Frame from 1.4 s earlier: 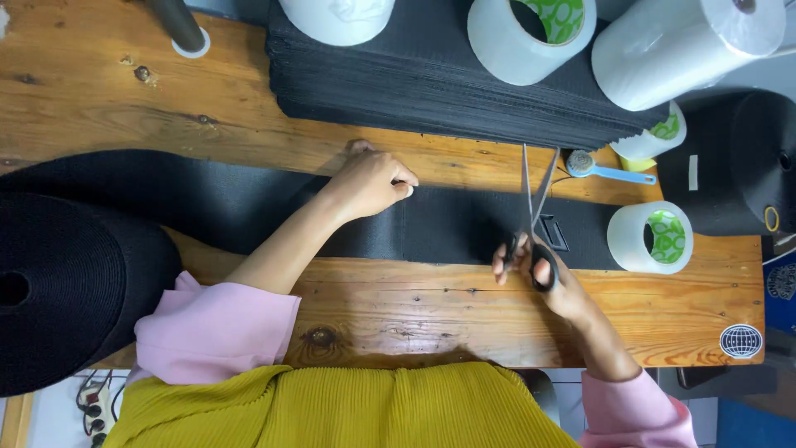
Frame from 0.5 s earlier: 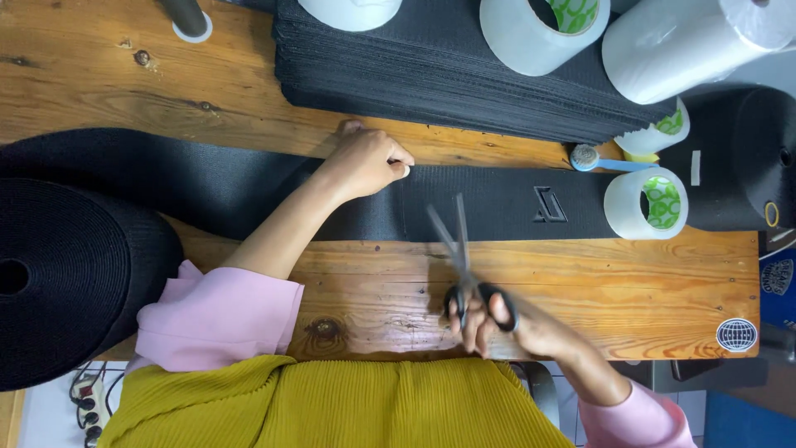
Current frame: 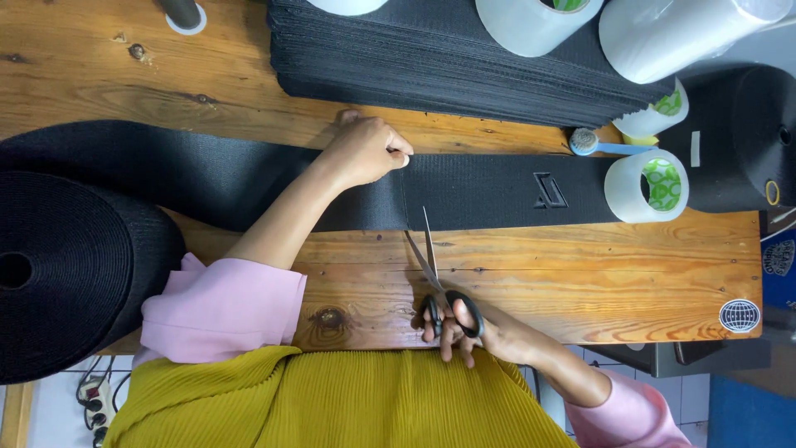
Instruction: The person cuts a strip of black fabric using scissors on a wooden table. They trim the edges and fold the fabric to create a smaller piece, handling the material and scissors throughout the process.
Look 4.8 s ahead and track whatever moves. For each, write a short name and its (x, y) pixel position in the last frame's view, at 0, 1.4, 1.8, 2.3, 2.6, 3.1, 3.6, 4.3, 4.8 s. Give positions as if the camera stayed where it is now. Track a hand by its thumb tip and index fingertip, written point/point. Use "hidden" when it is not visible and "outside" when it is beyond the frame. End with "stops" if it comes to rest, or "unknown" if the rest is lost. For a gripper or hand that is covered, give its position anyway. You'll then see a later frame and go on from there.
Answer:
black-handled scissors: (439, 287) (420, 252) stops
right hand: (462, 303)/(427, 326) (433, 263)/(404, 289) (433, 267)/(407, 292) (432, 267)/(409, 290) (432, 266)/(409, 291) (430, 267)/(408, 293) (430, 258)/(405, 288) (436, 271)/(412, 293) (433, 268)/(412, 292)

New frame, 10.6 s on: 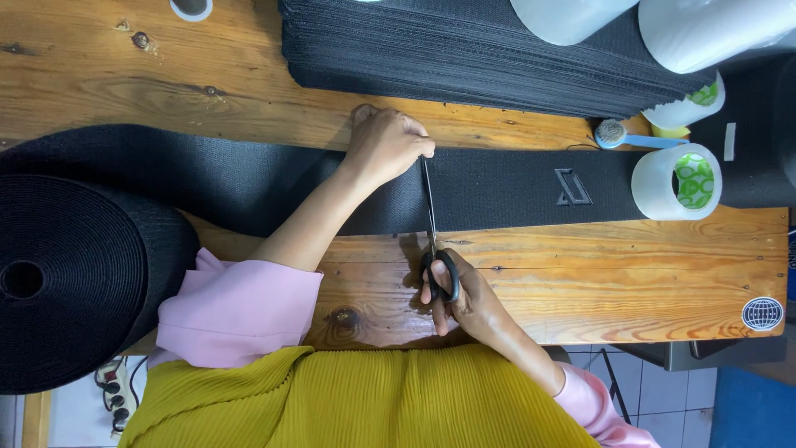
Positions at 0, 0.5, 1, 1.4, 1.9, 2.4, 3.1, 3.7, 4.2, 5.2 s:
long black fabric strip: (239, 185) (238, 186) (240, 185) (240, 185) (240, 186) (240, 185) (242, 185) (241, 185) (241, 184) (261, 179)
left hand: (433, 151)/(428, 159) (435, 143)/(428, 158) (443, 147)/(427, 156) (437, 148)/(423, 158) (438, 150)/(422, 160) (437, 149)/(425, 160) (440, 148)/(430, 159) (436, 148)/(428, 159) (446, 142)/(429, 154) (456, 143)/(440, 155)
right hand: (435, 260)/(424, 279) (439, 251)/(424, 270) (437, 250)/(422, 267) (436, 251)/(423, 269) (437, 254)/(425, 273) (443, 247)/(422, 266) (440, 245)/(419, 264) (434, 246)/(417, 264) (429, 251)/(420, 267) (434, 248)/(424, 265)

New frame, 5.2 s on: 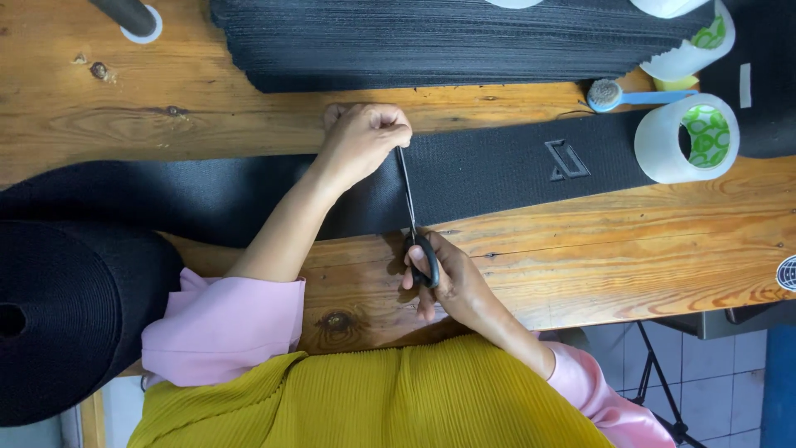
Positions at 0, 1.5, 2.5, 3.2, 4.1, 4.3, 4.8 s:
right hand: (413, 246)/(407, 263) (413, 230)/(403, 250) (412, 233)/(405, 252) (420, 231)/(410, 249) (411, 225)/(404, 245) (409, 228)/(405, 255) (408, 230)/(404, 263)

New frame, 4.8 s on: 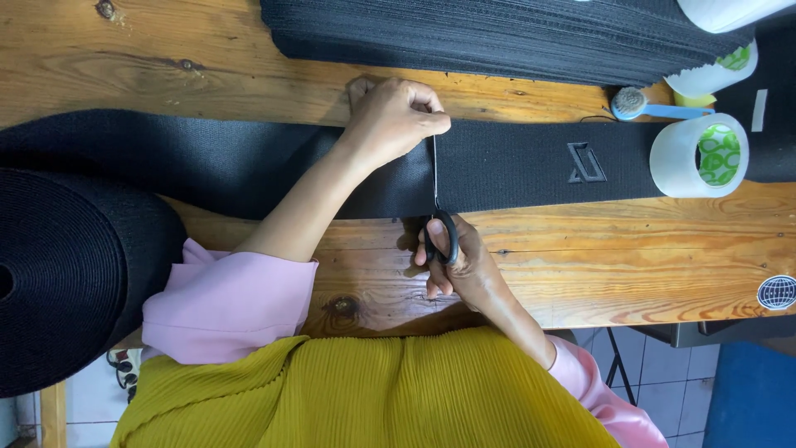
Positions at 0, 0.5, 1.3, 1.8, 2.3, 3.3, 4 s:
long black fabric strip: (229, 168) (234, 168) (252, 164) (237, 163) stops
right hand: (433, 220)/(422, 253) (431, 222)/(432, 241) (425, 226)/(424, 241) (437, 216)/(425, 235) (442, 212)/(420, 232) (438, 208)/(416, 237) (434, 207)/(415, 229)

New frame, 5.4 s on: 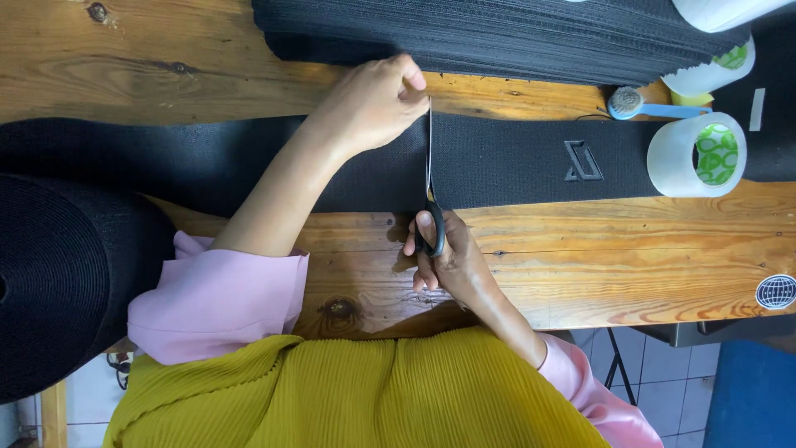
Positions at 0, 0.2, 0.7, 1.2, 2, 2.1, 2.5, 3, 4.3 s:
black-handled scissors: (430, 190) (429, 190) (430, 190) (431, 189) (433, 183) (432, 187) (406, 271) (413, 273) (506, 117)
long black fabric strip: (221, 167) (221, 167) (218, 165) (218, 165) (217, 166) (216, 166) (201, 148) (200, 147) (166, 133)
left hand: (427, 98)/(420, 88) (419, 114)/(409, 132) (422, 126)/(411, 135) (422, 132)/(413, 139) (423, 130)/(417, 138) (421, 134)/(395, 142) (398, 114)/(398, 111) (399, 150)/(395, 126) (367, 105)/(380, 70)
right hand: (423, 213)/(409, 250) (422, 214)/(409, 251) (422, 214)/(410, 248) (425, 211)/(407, 250) (422, 207)/(413, 241) (423, 213)/(409, 243) (426, 299)/(428, 277) (435, 279)/(441, 246) (518, 143)/(535, 135)

